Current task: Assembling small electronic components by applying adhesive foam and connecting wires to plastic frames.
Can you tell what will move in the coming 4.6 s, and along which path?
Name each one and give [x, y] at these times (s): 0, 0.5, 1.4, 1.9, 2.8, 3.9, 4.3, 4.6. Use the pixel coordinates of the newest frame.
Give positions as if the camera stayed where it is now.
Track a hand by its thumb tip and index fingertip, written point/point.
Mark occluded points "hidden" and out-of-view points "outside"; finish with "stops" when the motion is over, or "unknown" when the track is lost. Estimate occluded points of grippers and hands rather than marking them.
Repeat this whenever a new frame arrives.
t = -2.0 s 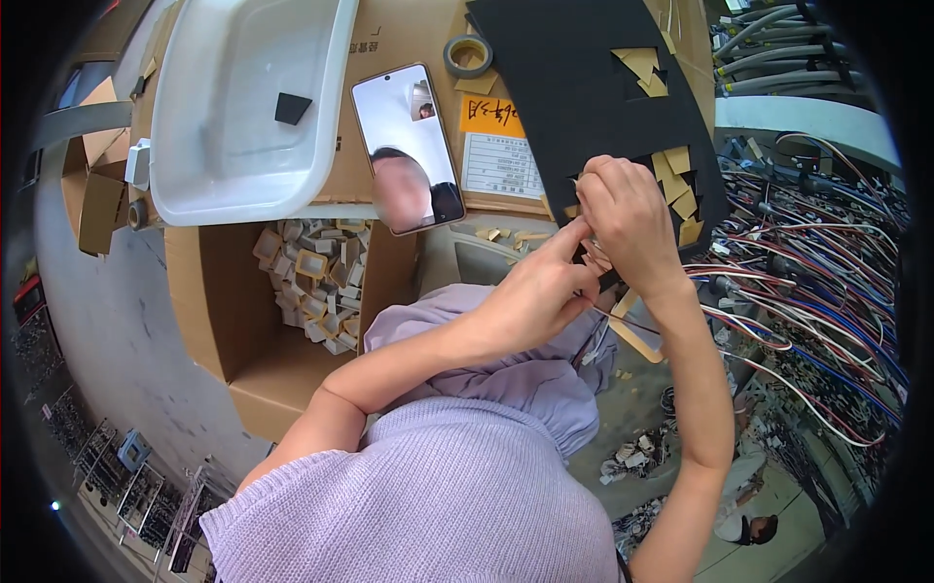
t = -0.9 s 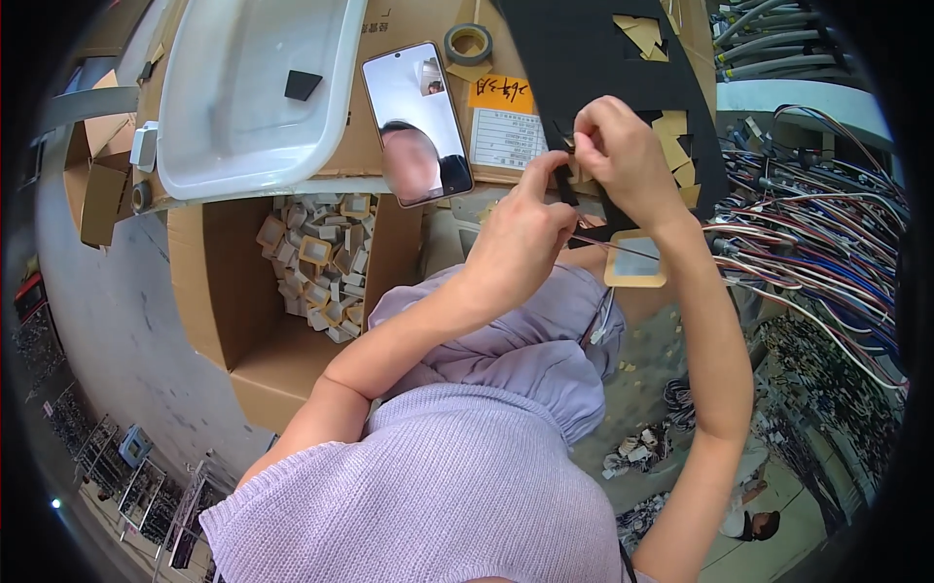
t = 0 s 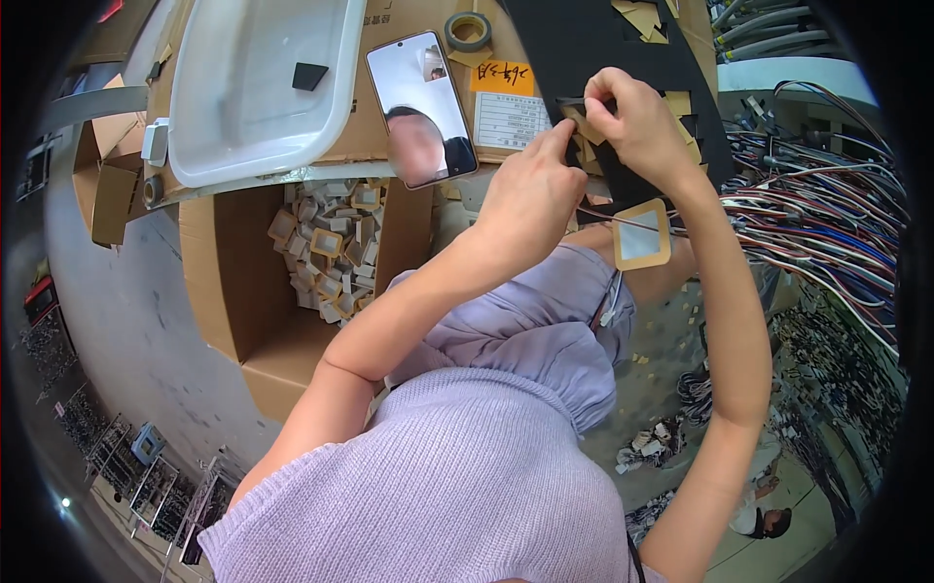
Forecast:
small black foam piece: [582, 109] [654, 85] [615, 326] [599, 315] [614, 317] [525, 426] hidden hidden
white plastic frame with tan rim: [641, 235] [645, 231] [655, 309] [643, 302] [673, 298] [610, 340] [545, 370] [546, 414]
multicolored wire harness: [752, 251] [764, 268] [719, 318] [725, 306] [738, 313] [681, 330] [723, 316] [739, 367]
left hand: [564, 200]/[569, 196] [574, 211]/[574, 204] [597, 328]/[584, 330] [581, 317]/[575, 308] [585, 328]/[611, 297] [613, 342]/[631, 314] [595, 382]/[582, 367] [560, 424]/[583, 399]
right hand: [591, 104]/[596, 100] [676, 108]/[669, 99] [633, 347]/[636, 339] [651, 341]/[658, 307] [607, 342]/[643, 302] [550, 410]/[539, 407] [602, 364]/[628, 352] [630, 399]/[652, 387]

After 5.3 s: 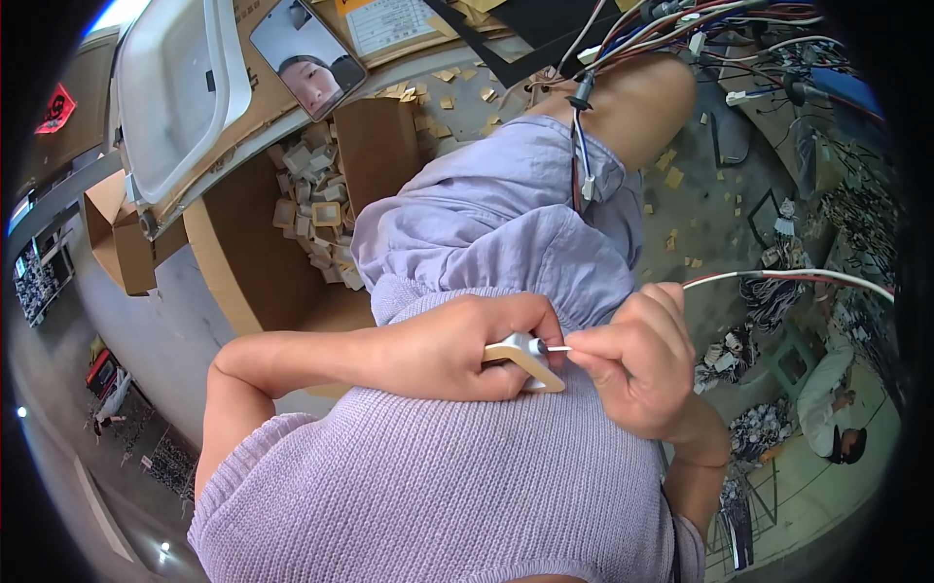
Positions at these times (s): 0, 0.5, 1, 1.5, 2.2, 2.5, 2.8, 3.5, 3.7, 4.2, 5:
white plastic frame with tan rim: [525, 361] [521, 361] [523, 333] [527, 168] [531, 141] [531, 143] [538, 142] [486, 201] [509, 199] [543, 312] [343, 285]
multicolored wire harness: [730, 275] [733, 233] [710, 190] [566, 54] [563, 32] [566, 33] [578, 36] [669, 149] [718, 118] [488, 294] [84, 117]
left hand: [523, 381]/[550, 353] [523, 384]/[551, 356] [531, 343]/[562, 292] [516, 157]/[543, 104] [536, 112]/[556, 87] [550, 113]/[566, 89] [560, 119]/[573, 90] [484, 226]/[526, 162] [445, 289]/[491, 96] unknown
right hand: [574, 349]/[588, 340] [573, 344]/[588, 335] [571, 324]/[568, 312] [548, 254]/[600, 229] [551, 224]/[556, 206] [551, 229]/[557, 211] [555, 238]/[567, 214] [697, 201]/[640, 118] [629, 206]/[611, 207] [620, 279]/[658, 270] unknown

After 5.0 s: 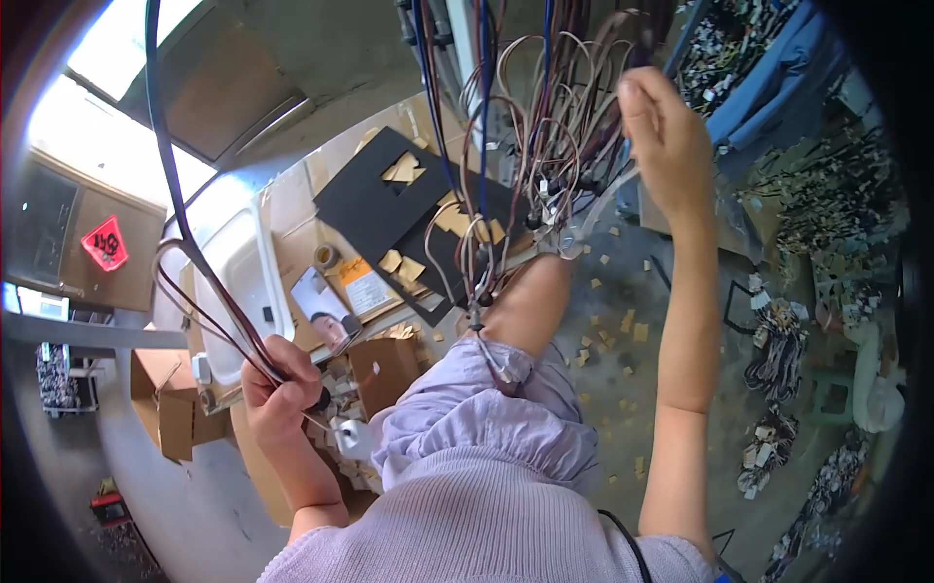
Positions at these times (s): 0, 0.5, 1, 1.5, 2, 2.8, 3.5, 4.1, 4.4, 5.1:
white plastic frame with tan rim: [352, 436] [491, 294] stops
multicolored wire harness: [233, 313] [528, 267] stops
black adhesive foam sheets: [409, 211] [409, 211] [409, 211] [409, 211] [403, 205] [428, 199] [299, 191] [412, 219] stops
multicolored wire harness: [620, 182] [693, 254] [603, 351] [549, 248] [708, 259] [704, 271] [682, 274] [593, 221] [573, 317] [538, 326]
left hand: [293, 393]/[301, 370] [554, 396]/[555, 320] [456, 389]/[457, 391] [383, 324]/[392, 308] [427, 262]/[423, 222] [356, 163]/[356, 168] [282, 223]/[279, 204] [382, 378]/[383, 371] [365, 437]/[360, 429] [392, 444]/[381, 441]
right hand: [626, 93]/[622, 90] [722, 306]/[708, 229] [741, 289]/[778, 271] [427, 291]/[408, 263] [575, 239]/[575, 240] [572, 236]/[572, 239] [568, 233]/[568, 237] [552, 259]/[545, 266] [480, 382]/[513, 376] [434, 413]/[436, 408]

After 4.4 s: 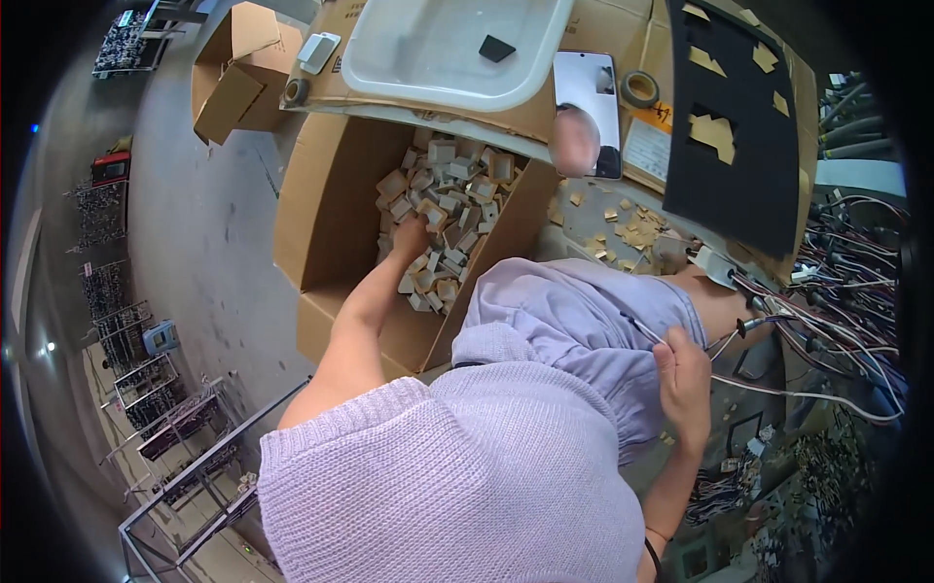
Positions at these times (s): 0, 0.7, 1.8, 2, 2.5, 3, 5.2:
white plastic frame with tan rim: hidden hidden [669, 315] [671, 319] [676, 322] [692, 369] [764, 382]
multicolored wire harness: [766, 391] [752, 372] [807, 390] [802, 387] [787, 405] [774, 388] [796, 391]
left hand: [428, 229]/[428, 218] [439, 247]/[429, 237] [654, 346]/[656, 308] [647, 355]/[656, 324] [651, 352]/[670, 341] [663, 415]/[681, 375] [697, 381]/[708, 358]
right hand: [657, 343]/[672, 357] [600, 332]/[606, 329] [717, 350]/[726, 341] [711, 352]/[717, 345] [711, 360]/[718, 344] [678, 391]/[741, 324] [718, 389]/[716, 394]

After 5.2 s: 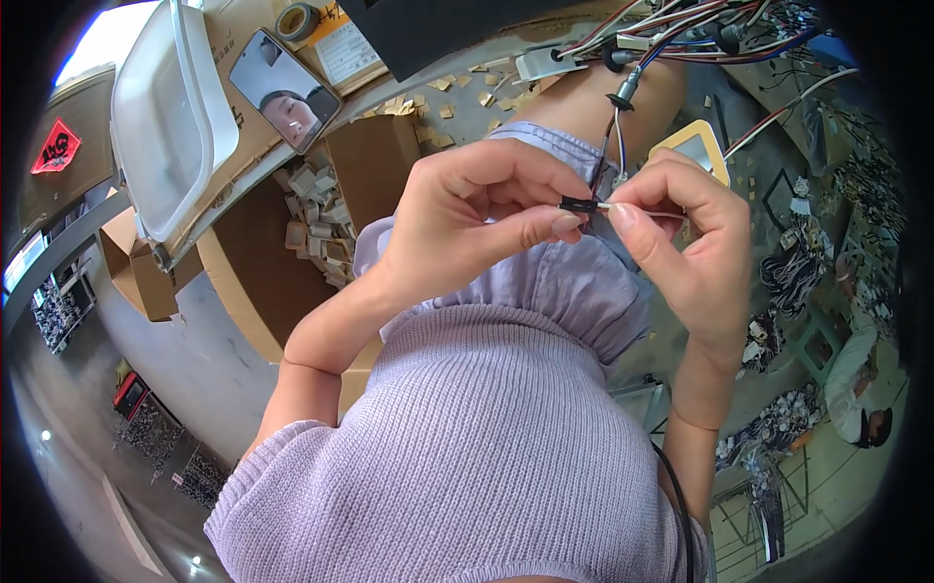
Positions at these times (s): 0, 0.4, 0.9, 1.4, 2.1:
multicolored wire harness: [752, 134] [746, 130] [750, 122] [745, 123] [793, 126]
left hand: [569, 225]/[569, 185] [568, 219]/[564, 185] [482, 116]/[642, 181] [439, 115]/[631, 167] [535, 159]/[614, 167]
right hand: [622, 210]/[627, 217] [619, 207]/[623, 211] [612, 216]/[624, 215] [598, 211]/[606, 207] [656, 187]/[658, 175]

